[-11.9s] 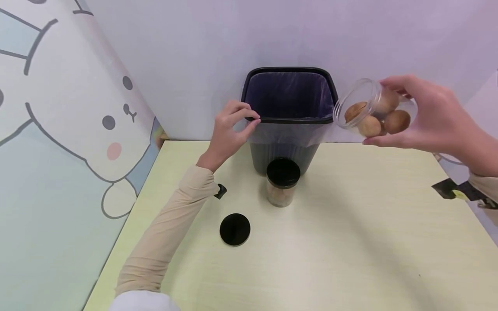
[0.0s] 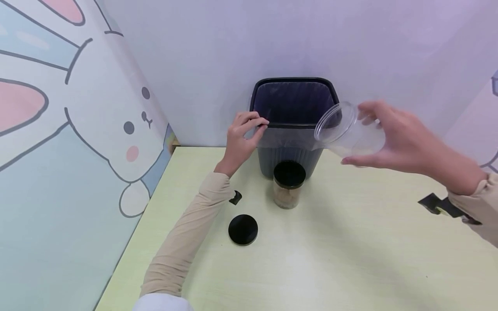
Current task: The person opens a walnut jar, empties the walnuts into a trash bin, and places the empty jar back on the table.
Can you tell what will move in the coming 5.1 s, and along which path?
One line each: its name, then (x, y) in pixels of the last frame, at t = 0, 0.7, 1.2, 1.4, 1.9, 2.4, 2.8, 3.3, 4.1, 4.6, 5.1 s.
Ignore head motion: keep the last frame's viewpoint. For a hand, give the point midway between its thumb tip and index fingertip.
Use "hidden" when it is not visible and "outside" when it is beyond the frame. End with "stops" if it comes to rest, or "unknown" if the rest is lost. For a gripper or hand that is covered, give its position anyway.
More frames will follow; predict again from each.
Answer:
clear plastic jar: (350, 131) (341, 149) (339, 156) (338, 159) (334, 165) (331, 174) (328, 180) (324, 187) (314, 201) (308, 210) (301, 219)
right hand: (357, 137) (348, 154) (346, 160) (344, 163) (340, 172) (337, 180) (334, 187) (328, 194) (317, 208) (311, 216) (303, 223)

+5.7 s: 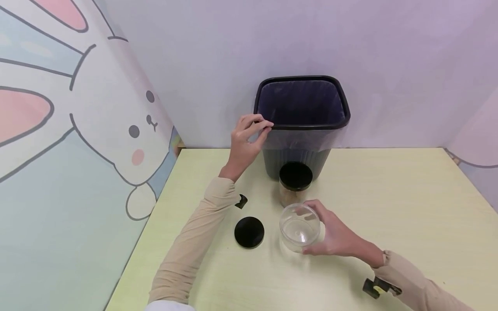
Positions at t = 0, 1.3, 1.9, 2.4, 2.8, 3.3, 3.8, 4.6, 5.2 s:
clear plastic jar: (300, 229) (293, 240) stops
left hand: (271, 127) (270, 127) (270, 127) (274, 132) (272, 138) (275, 150) (279, 162) (282, 171) (283, 173)
right hand: (303, 232) (296, 244) (299, 246) (318, 235) (326, 218) (323, 205) (317, 197) (300, 194) (298, 194)

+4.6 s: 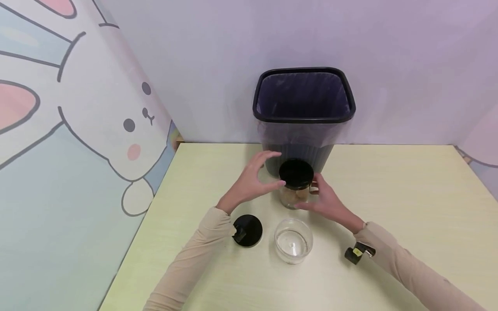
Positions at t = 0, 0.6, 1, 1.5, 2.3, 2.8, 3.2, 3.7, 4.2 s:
clear plastic jar with walnuts: (295, 189) (296, 190) (303, 188) (308, 188) (312, 192) (316, 192) (314, 191) (313, 185) (313, 187)
black round jar lid: (296, 173) (297, 175) (299, 177) (298, 180) (292, 189) (294, 188) (291, 185) (288, 177) (287, 179)
left hand: (284, 169) (284, 171) (290, 176) (298, 183) (303, 192) (305, 190) (303, 191) (298, 178) (295, 182)
right hand: (302, 192) (299, 192) (305, 192) (310, 193) (315, 194) (318, 197) (316, 196) (317, 187) (316, 190)

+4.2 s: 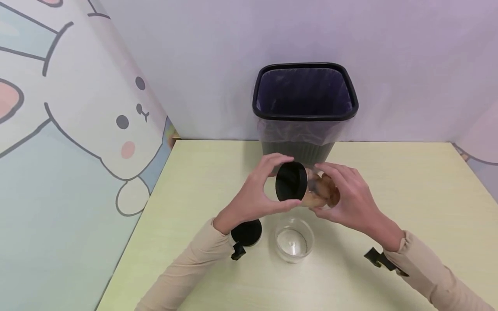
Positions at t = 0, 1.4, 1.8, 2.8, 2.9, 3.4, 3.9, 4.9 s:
clear plastic jar with walnuts: (315, 187) (318, 195) (318, 196) (319, 198) (318, 198) (320, 199) (319, 201) (318, 203)
black round jar lid: (291, 182) (293, 191) (294, 191) (294, 195) (294, 195) (296, 196) (294, 198) (292, 199)
left hand: (297, 183) (301, 204) (303, 200) (301, 199) (300, 200) (303, 211) (301, 210) (299, 198)
right hand: (318, 190) (320, 198) (320, 200) (321, 202) (320, 202) (321, 203) (320, 204) (319, 207)

